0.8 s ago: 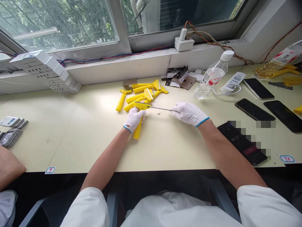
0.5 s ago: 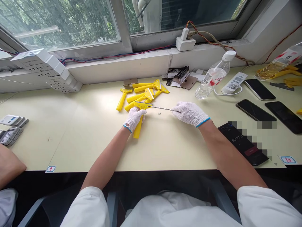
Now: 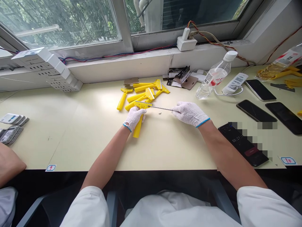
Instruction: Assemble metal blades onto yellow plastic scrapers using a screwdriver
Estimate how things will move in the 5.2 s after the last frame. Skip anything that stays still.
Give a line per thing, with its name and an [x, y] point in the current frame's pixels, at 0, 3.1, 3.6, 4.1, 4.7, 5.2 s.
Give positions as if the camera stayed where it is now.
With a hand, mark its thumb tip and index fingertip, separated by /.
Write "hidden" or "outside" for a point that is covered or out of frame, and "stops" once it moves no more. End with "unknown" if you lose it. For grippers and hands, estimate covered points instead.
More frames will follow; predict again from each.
red-collared screwdriver: [174, 110] hidden [173, 116] [175, 119] [177, 113] [175, 114]
left hand: [148, 111]/[143, 112] [148, 115]/[143, 117] [149, 115]/[145, 116] [149, 115]/[147, 115] [147, 115]/[144, 117] [147, 114]/[143, 120]

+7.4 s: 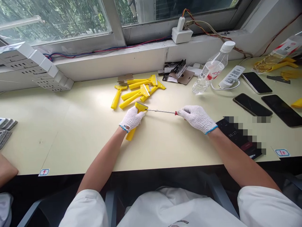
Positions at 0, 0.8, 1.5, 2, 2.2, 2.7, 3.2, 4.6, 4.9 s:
yellow plastic scraper with blade: [136, 120] [136, 120] [136, 119] [135, 120] [135, 118] [136, 115] [146, 124] [131, 118] [131, 118]
red-collared screwdriver: [172, 113] [171, 113] [171, 110] [170, 115] [171, 115] [173, 114] [180, 105] [166, 114] [166, 115]
left hand: [144, 114]/[141, 116] [143, 114]/[140, 114] [143, 114]/[140, 114] [144, 114]/[141, 115] [144, 114]/[141, 114] [147, 112]/[141, 114] [156, 118]/[155, 119] [141, 111]/[139, 113] [140, 111]/[139, 113]
right hand: [177, 112]/[181, 116] [180, 109]/[180, 113] [178, 114]/[179, 111] [174, 118]/[173, 116] [174, 118]/[173, 115] [176, 117]/[175, 115] [174, 113]/[181, 116] [169, 119]/[165, 116] [169, 120]/[166, 117]

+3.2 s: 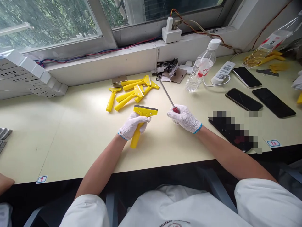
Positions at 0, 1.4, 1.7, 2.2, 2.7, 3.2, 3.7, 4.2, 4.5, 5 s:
yellow plastic scraper with blade: [140, 125] [126, 120] [126, 120] [126, 120] [128, 123] stops
red-collared screwdriver: [172, 104] [160, 114] [160, 115] [161, 115] [162, 118] [161, 117] [161, 114] [159, 114] [159, 111] [159, 110]
left hand: [148, 119]/[149, 119] [134, 112]/[134, 114] [134, 112]/[133, 114] [135, 112]/[133, 115] [136, 116]/[132, 118] [134, 116]/[130, 118] stops
right hand: [167, 112]/[175, 114] [163, 118]/[160, 116] [164, 119]/[160, 117] [164, 119]/[160, 117] [169, 121]/[166, 118] [166, 120]/[165, 115] [167, 116]/[166, 114] [169, 119]/[168, 114] [166, 113]/[169, 110] [169, 112]/[171, 109]

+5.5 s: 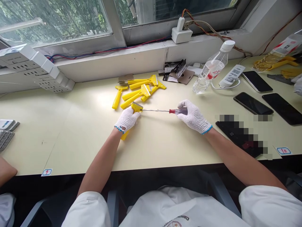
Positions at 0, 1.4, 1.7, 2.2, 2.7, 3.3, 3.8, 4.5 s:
yellow plastic scraper with blade: [131, 120] [130, 120] [130, 120] [130, 120] [133, 120] [139, 122] [141, 118] [141, 121]
red-collared screwdriver: [167, 111] [164, 112] [165, 111] [164, 113] [170, 114] [170, 114] [168, 121] [168, 121]
left hand: [140, 114]/[136, 116] [139, 114]/[136, 115] [139, 114]/[136, 115] [139, 114]/[136, 114] [144, 113]/[140, 110] [148, 114]/[144, 115] [147, 116]/[144, 110] [150, 115]/[146, 116]
right hand: [175, 115]/[178, 109] [175, 117]/[175, 113] [174, 115]/[172, 110] [173, 117]/[171, 118] [179, 116]/[174, 114] [161, 112]/[159, 107] [159, 112]/[159, 109] [158, 109]/[159, 109]

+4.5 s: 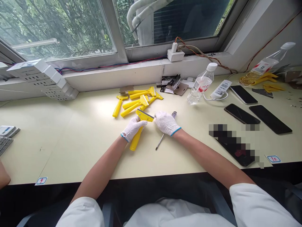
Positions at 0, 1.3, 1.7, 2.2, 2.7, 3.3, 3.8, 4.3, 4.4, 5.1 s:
yellow plastic scraper with blade: [140, 129] [142, 133] stops
left hand: [148, 123]/[144, 124] [152, 130]/[152, 127] [152, 132]/[152, 131] [151, 134]/[151, 134] [150, 131]/[150, 131] [150, 128]/[147, 130] stops
right hand: [156, 118]/[157, 117] [153, 124]/[152, 119] [153, 126]/[152, 123] [154, 130]/[155, 126] [152, 127]/[151, 122] [148, 126]/[149, 119] [150, 123]/[152, 123] [149, 124]/[150, 118] [149, 124]/[150, 118] [154, 124]/[152, 118]

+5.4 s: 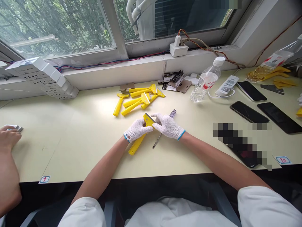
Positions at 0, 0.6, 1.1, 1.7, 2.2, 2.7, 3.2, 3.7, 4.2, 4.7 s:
yellow plastic scraper with blade: [142, 134] [146, 126] [142, 122] [134, 119] [143, 124] [144, 125] [144, 125] [144, 125] stops
left hand: [153, 128]/[151, 129] [147, 128]/[154, 122] [144, 124]/[152, 120] [139, 117]/[140, 109] [147, 120]/[144, 113] [149, 120]/[145, 113] [149, 120]/[145, 113] [149, 120]/[145, 114] [149, 121]/[146, 114] [152, 122]/[150, 115]
right hand: [155, 124]/[152, 116] [156, 121]/[156, 114] [158, 118]/[156, 113] [158, 120]/[157, 114] [159, 120]/[158, 117] [159, 120]/[159, 120] [159, 121]/[159, 116] [159, 120]/[159, 121] [162, 121]/[157, 119] [157, 119]/[155, 119]

